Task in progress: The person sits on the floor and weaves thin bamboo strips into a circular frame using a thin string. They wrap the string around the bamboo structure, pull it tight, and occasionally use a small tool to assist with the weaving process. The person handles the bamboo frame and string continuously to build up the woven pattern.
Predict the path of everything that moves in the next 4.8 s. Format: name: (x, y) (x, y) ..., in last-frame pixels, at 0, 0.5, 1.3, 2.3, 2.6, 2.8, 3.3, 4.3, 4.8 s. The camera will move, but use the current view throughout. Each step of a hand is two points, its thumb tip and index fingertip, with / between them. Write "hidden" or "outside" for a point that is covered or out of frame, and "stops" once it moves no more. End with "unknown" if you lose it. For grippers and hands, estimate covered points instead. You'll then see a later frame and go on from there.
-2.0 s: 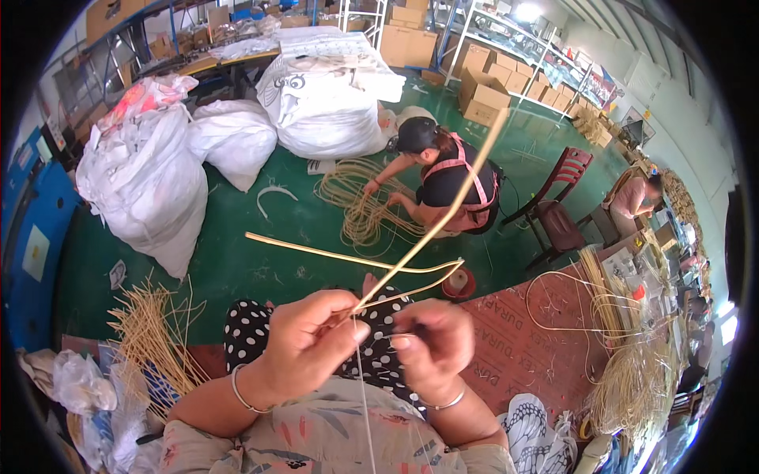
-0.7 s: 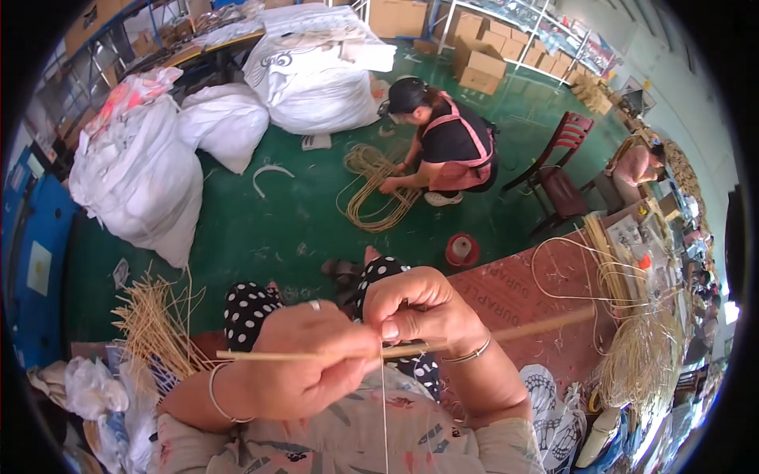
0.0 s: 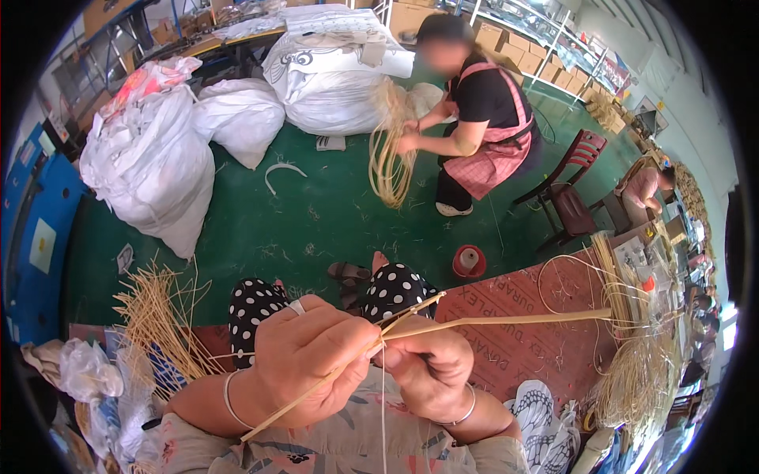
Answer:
small tied bamboo strip piece: (382, 338) (386, 365) (365, 337) (395, 348) (385, 311) (380, 333) (389, 426) (374, 316) (384, 323)
thin white string: (383, 397) (384, 408) (367, 398) (398, 404) (391, 375) (408, 383) (394, 400) (373, 380) (385, 388)
small dark thread snips: hidden (463, 318) hidden hidden hidden hidden hidden hidden (421, 331)
left hand: (371, 348)/(378, 330) (374, 374)/(378, 369) (356, 346)/(363, 331) (378, 361)/(388, 346) (369, 319)/(375, 310) (355, 337)/(367, 331) (374, 420)/(369, 407) (375, 343)/(373, 311) (387, 358)/(385, 326)
right hand: (378, 358)/(381, 342) (454, 332)/(439, 290) (437, 299)/(438, 292) (393, 353)/(391, 351) (384, 323)/(391, 322) (392, 454)/(401, 435) (386, 463)/(393, 446) (399, 414)/(397, 356) (431, 334)/(438, 303)

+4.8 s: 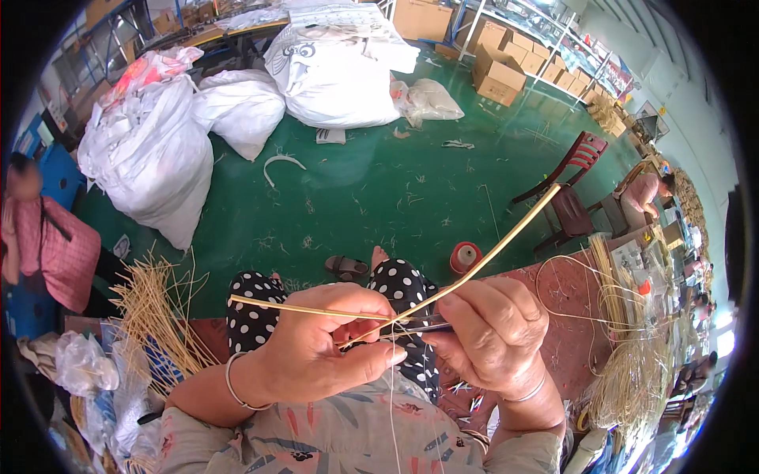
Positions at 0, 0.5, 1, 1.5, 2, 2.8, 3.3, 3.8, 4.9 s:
small tied bamboo strip piece: (393, 320) (372, 297) (101, 281) hidden hidden hidden hidden hidden hidden
thin white string: (393, 385) (395, 313) (410, 362) (417, 385) (421, 398) (486, 367) (438, 336) (429, 317) (419, 327)
small dark thread snips: (429, 328) (413, 306) hidden hidden hidden (524, 336) (488, 298) (439, 284) hidden
left hand: (396, 355)/(393, 323) (374, 322)/(374, 300) (100, 282)/(106, 285) (152, 345)/(154, 341) (245, 313)/(238, 300) (237, 372)/(232, 360) (222, 380)/(215, 371) (256, 398)/(247, 398) (227, 397)/(191, 372)
right hand: (438, 332)/(448, 301) (405, 317)/(428, 284) (400, 304)/(402, 304) (385, 342)/(390, 342) (424, 356)/(425, 357) (507, 336)/(512, 335) (485, 301)/(487, 299) (440, 282)/(446, 282) (442, 299)/(449, 298)

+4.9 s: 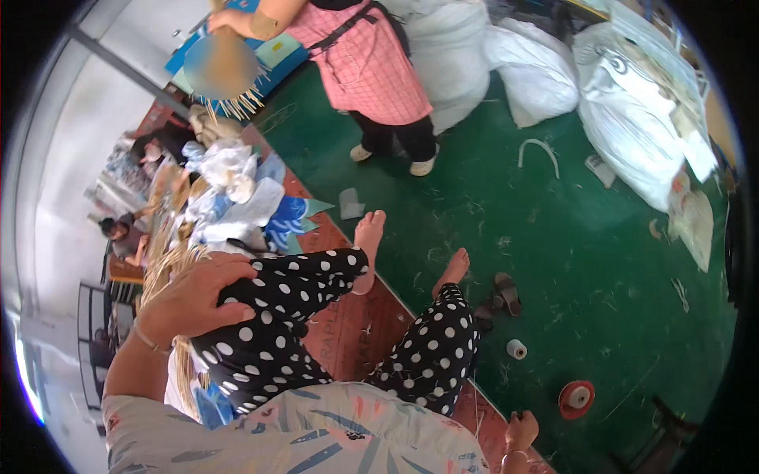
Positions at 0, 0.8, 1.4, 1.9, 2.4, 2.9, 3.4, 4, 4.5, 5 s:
translucent plastic pitcher: (215, 340) (215, 340) (215, 340) (221, 342) (225, 344) (223, 351) (223, 348) (227, 342) (214, 395) (201, 418)
left hand: (248, 322)/(250, 278) (178, 464)/(174, 448) outside (213, 361)/(205, 356) (216, 366)/(211, 361) (220, 373)/(212, 369) (219, 371)/(212, 368) (245, 361)/(244, 362) (222, 399)/(220, 404) (203, 417)/(196, 419)
right hand: (513, 416)/(518, 421) (494, 392)/(490, 390) unknown

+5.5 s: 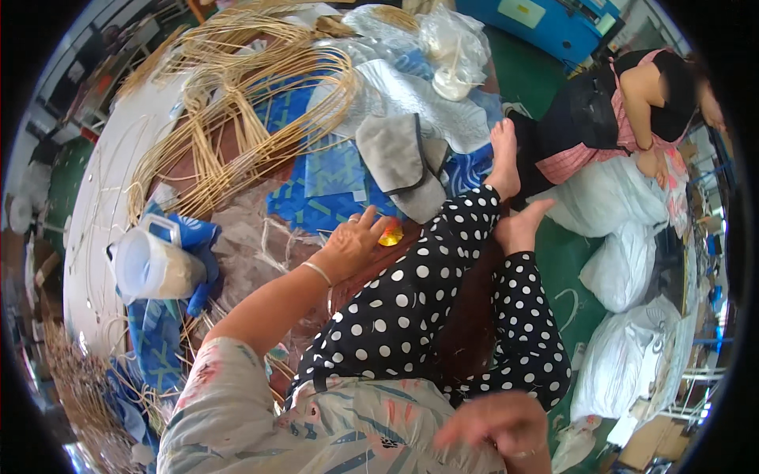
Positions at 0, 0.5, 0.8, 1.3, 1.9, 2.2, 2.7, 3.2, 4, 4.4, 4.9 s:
thin white string: hidden (505, 413) hidden hidden hidden hidden hidden hidden hidden (466, 351) (453, 350)
small dark thread snips: hidden (548, 364) (484, 367) (481, 363) (478, 364) (478, 364) (481, 365) (478, 364) (465, 368) (467, 365) (449, 377)
red and yellow nectarine: (389, 232) (385, 219) (433, 246) hidden hidden hidden outside (243, 275) (244, 328) stops
left hand: (378, 250)/(387, 220) (380, 234)/(377, 210) (422, 288)/(424, 212) outside outside outside outside (254, 286)/(238, 272) outside outside outside
right hand: (498, 440)/(474, 444) (529, 370)/(522, 380) (470, 364)/(469, 369) (464, 363)/(462, 364) (465, 364)/(463, 366) (466, 363)/(464, 365) (470, 363)/(468, 365) (465, 362)/(465, 365) (456, 367)/(455, 369) (452, 366)/(449, 367) (448, 361)/(444, 364)

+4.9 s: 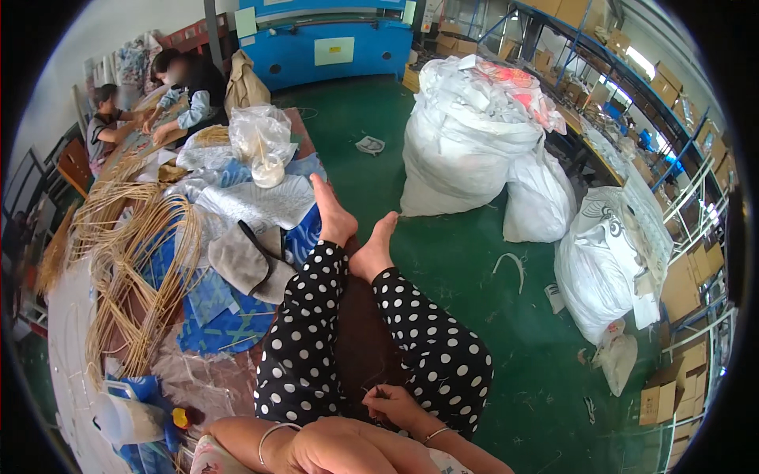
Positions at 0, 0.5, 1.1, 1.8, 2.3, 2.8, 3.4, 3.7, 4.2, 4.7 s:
small dark thread snips: (377, 411) (378, 417) (379, 417) (378, 419) hidden hidden hidden hidden hidden (441, 400)
left hand: outside outside outside outside (378, 363)/(391, 335) (318, 396)/(319, 379) (412, 246)/(405, 224) (407, 240)/(400, 220) (409, 234)/(400, 216) (416, 242)/(407, 216)
right hand: (365, 399)/(366, 403) (362, 400)/(363, 404) (362, 402)/(363, 404) (363, 401)/(365, 404) (349, 395)/(350, 396) (355, 406)/(354, 408) (410, 404)/(405, 410) (421, 398)/(415, 401) (426, 404)/(421, 406) (429, 405)/(421, 407)

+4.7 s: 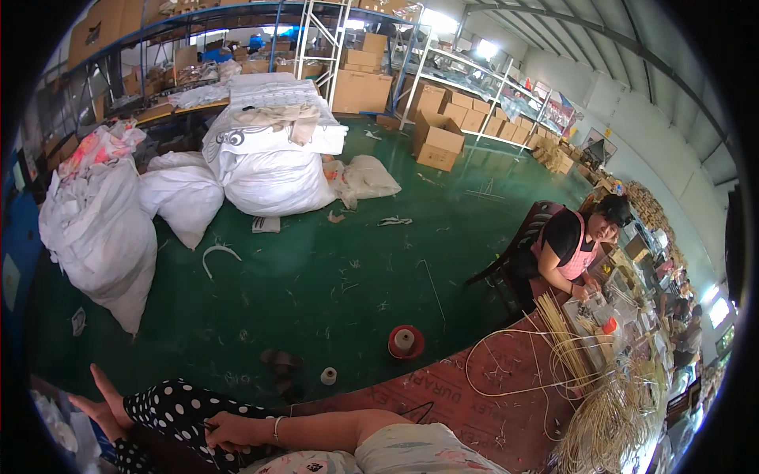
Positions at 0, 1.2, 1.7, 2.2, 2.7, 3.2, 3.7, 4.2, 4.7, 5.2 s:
small dark thread snips: (213, 427) hidden (159, 421) (183, 455) (198, 444) hidden hidden hidden hidden hidden
left hand: (99, 377)/(78, 376) outside unknown
right hand: (210, 440)/(216, 444) (163, 469)/(167, 471) (166, 436)/(168, 436) (190, 465)/(193, 465) (203, 453)/(206, 453) (202, 458)/(205, 457) (204, 455)/(207, 455) (206, 454)/(210, 453) (207, 457)/(210, 456) (167, 464)/(169, 464)

